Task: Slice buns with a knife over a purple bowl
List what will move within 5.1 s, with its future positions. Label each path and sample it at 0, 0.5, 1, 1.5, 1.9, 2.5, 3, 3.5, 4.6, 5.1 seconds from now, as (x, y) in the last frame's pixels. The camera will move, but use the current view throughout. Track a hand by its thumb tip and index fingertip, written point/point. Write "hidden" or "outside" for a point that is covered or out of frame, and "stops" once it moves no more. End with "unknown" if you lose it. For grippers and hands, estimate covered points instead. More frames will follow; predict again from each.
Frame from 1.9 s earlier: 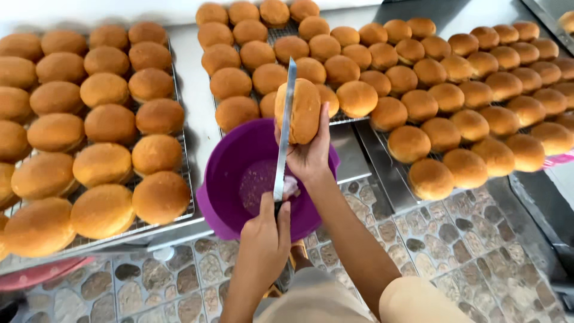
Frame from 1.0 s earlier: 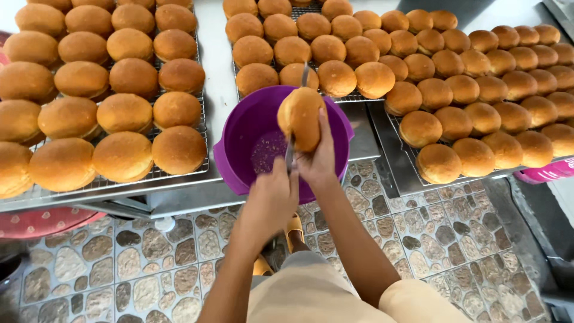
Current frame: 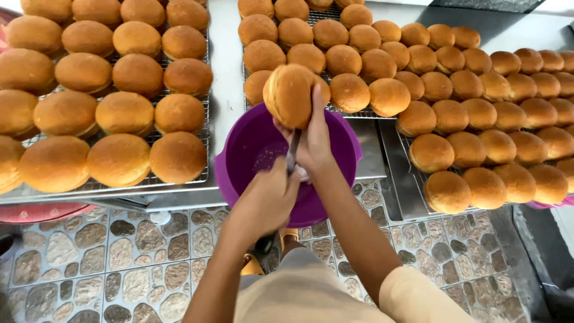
long serrated knife with black handle: (292, 153) (248, 97) (239, 97) (243, 100) (296, 79) (307, 133) (296, 166) (299, 163) (246, 113) (254, 112)
golden bun: (291, 96) outside (319, 18) (323, 12) stops
golden bun: (329, 34) (329, 34) (329, 34) (327, 28) (350, 21) (322, 124) (309, 144) (307, 133) (337, 24) (325, 41)
left hand: (298, 177)/(282, 168) (247, 145)/(245, 147) (238, 142)/(240, 146) (241, 147)/(242, 150) (283, 150)/(280, 145) (298, 198)/(290, 199) (302, 192)/(293, 194) (305, 188)/(293, 186) (248, 167)/(238, 166) (252, 159)/(244, 162)
right hand: (317, 81)/(295, 90) outside (330, 13)/(338, 20) (323, 33)/(341, 16) (382, 16)/(353, 11) (351, 119)/(324, 108) (335, 129)/(315, 128) (333, 118)/(314, 119) (351, 7)/(351, 14) (346, 45)/(352, 52)

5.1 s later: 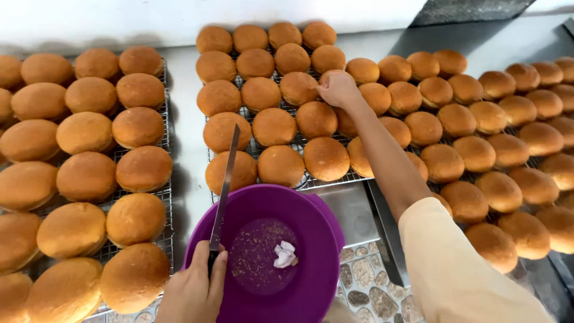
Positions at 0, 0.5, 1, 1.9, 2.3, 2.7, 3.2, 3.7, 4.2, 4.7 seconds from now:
long serrated knife with black handle: (223, 196) (223, 202) (305, 218) (276, 286) (280, 286) (281, 273) (239, 238) (238, 219) (266, 226) (281, 232)
golden bun: (317, 119) (313, 108) (327, 175) (293, 226) (284, 235) (273, 220) (326, 99) (318, 118) stops
golden bun: (326, 159) (326, 159) (326, 159) (326, 159) (326, 159) (326, 159) (326, 159) (326, 159) (340, 153) (313, 206)
left hand: (225, 256)/(218, 256) (225, 272)/(222, 268) (293, 302)/(292, 288) outside/(276, 316) outside/(281, 312) (297, 304)/(282, 274) (240, 307)/(232, 318) (234, 279)/(225, 294) (260, 293)/(259, 298) (275, 314)/(273, 298)
right hand: (322, 89)/(329, 97) (304, 121)/(331, 89) (367, 173)/(313, 154) (319, 217)/(296, 210) (313, 221)/(291, 210) (297, 204)/(283, 192) (340, 91)/(335, 86) (326, 120)/(350, 134) (335, 162)/(355, 130) (347, 200)/(305, 188)

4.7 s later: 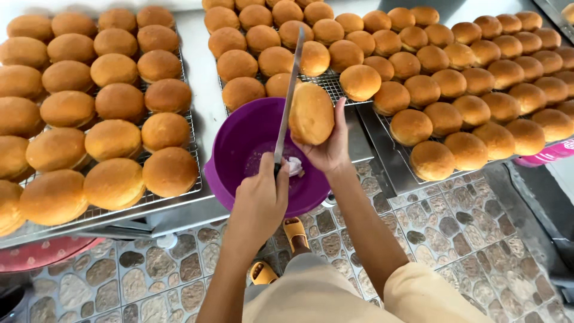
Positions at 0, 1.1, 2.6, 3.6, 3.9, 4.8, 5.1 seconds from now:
long serrated knife with black handle: (287, 108) (278, 148) (246, 161) (234, 132) (286, 117) (283, 149) (265, 134)
golden bun: (310, 113) (289, 127) (320, 84) hidden hidden (319, 86) (319, 86)
golden bun: (280, 86) (280, 86) (280, 86) (307, 56) (312, 85) (302, 111) (277, 135)
left hand: (286, 173)/(283, 171) (287, 176)/(279, 180) (241, 213)/(237, 222) (247, 175)/(249, 183) (279, 181)/(276, 180) (286, 197)/(280, 203) (276, 171)/(268, 176)
right hand: (338, 99)/(303, 101) (312, 114)/(294, 114) (333, 78)/(336, 79) (317, 59)/(315, 46) (344, 79)/(309, 73) (321, 106)/(305, 108) (301, 121)/(284, 123)

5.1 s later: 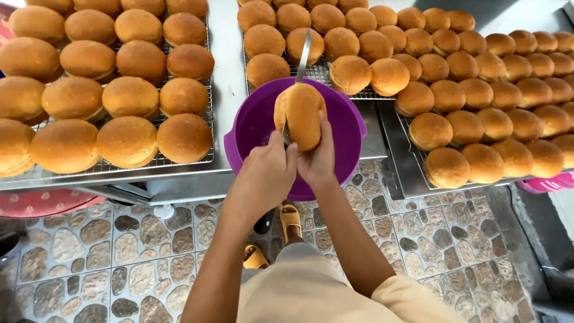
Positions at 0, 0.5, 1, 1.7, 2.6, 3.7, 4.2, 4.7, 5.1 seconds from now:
long serrated knife with black handle: (291, 112) (297, 143) (305, 139) (253, 125) (265, 103) (298, 109) (296, 134) (302, 136) (305, 122)
golden bun: (300, 116) (303, 111) (302, 101) (306, 70) (307, 66) stops
golden bun: (304, 46) (304, 46) (304, 46) (304, 46) (325, 10) (309, 116) (303, 116) (302, 99) (300, 76)
left hand: (296, 152)/(286, 156) (311, 163)/(298, 169) (317, 156)/(307, 158) (251, 175)/(249, 188) (271, 156)/(266, 161) (298, 167)/(287, 170) (305, 158)/(294, 162) (311, 155)/(301, 148) (311, 147)/(300, 152)
right hand: (325, 107)/(307, 107) (329, 101)/(313, 102) (326, 87)/(310, 91) (309, 50)/(312, 53) (337, 8)/outside (336, 105)/(313, 104) (330, 103)/(310, 103) (327, 82)/(308, 89) (323, 56)/(305, 64)

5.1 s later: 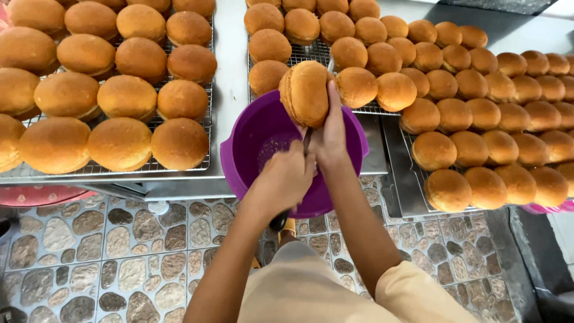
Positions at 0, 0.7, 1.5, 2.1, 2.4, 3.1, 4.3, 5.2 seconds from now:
long serrated knife with black handle: (307, 139) (236, 128) (266, 90) (320, 112) (316, 138) (304, 159) (307, 159) (258, 97)
golden bun: (305, 93) (307, 50) (312, 51) stops
golden bun: (301, 25) (301, 25) outside (345, 96) (341, 111) (331, 122) (317, 118) outside
left hand: (311, 166)/(299, 169) (237, 178)/(231, 176) (269, 149)/(265, 153) (307, 180)/(303, 179) (304, 206)/(295, 208) (297, 213)/(289, 216) (313, 186)/(299, 184) (258, 151)/(248, 155)
right hand: (331, 74)/(312, 78) (308, 33)/(313, 34) outside (377, 94)/(335, 84) (370, 108)/(334, 97) (357, 111)/(333, 108) (344, 100)/(324, 98) outside

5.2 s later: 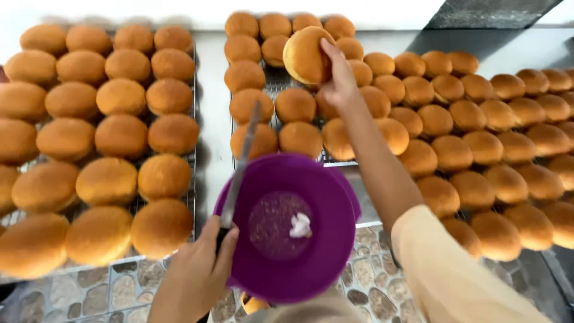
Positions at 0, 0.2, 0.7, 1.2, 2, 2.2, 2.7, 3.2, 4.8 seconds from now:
long serrated knife with black handle: (239, 175) (234, 139) (222, 147) (240, 124) (297, 225) (287, 226) (285, 243) (287, 252) hidden
golden bun: (309, 56) (292, 57) (284, 74) stops
golden bun: (274, 50) (274, 50) (274, 50) (289, 15) (324, 170) (307, 201) (299, 212) (291, 203) (277, 58)
left hand: (241, 237)/(232, 237) (236, 193)/(233, 203) (231, 191)/(232, 201) (253, 185)/(252, 181) (291, 299)/(286, 298) (285, 291)/(278, 292) (293, 290)/(284, 285) (300, 280)/(287, 270) unknown
right hand: (326, 41)/(321, 43) (294, 37)/(302, 34) (275, 40)/(292, 49) (296, 16)/(300, 0) (350, 167)/(320, 160) (330, 192)/(310, 181) (323, 197)/(305, 194) (315, 186)/(298, 184) (280, 46)/(287, 46)

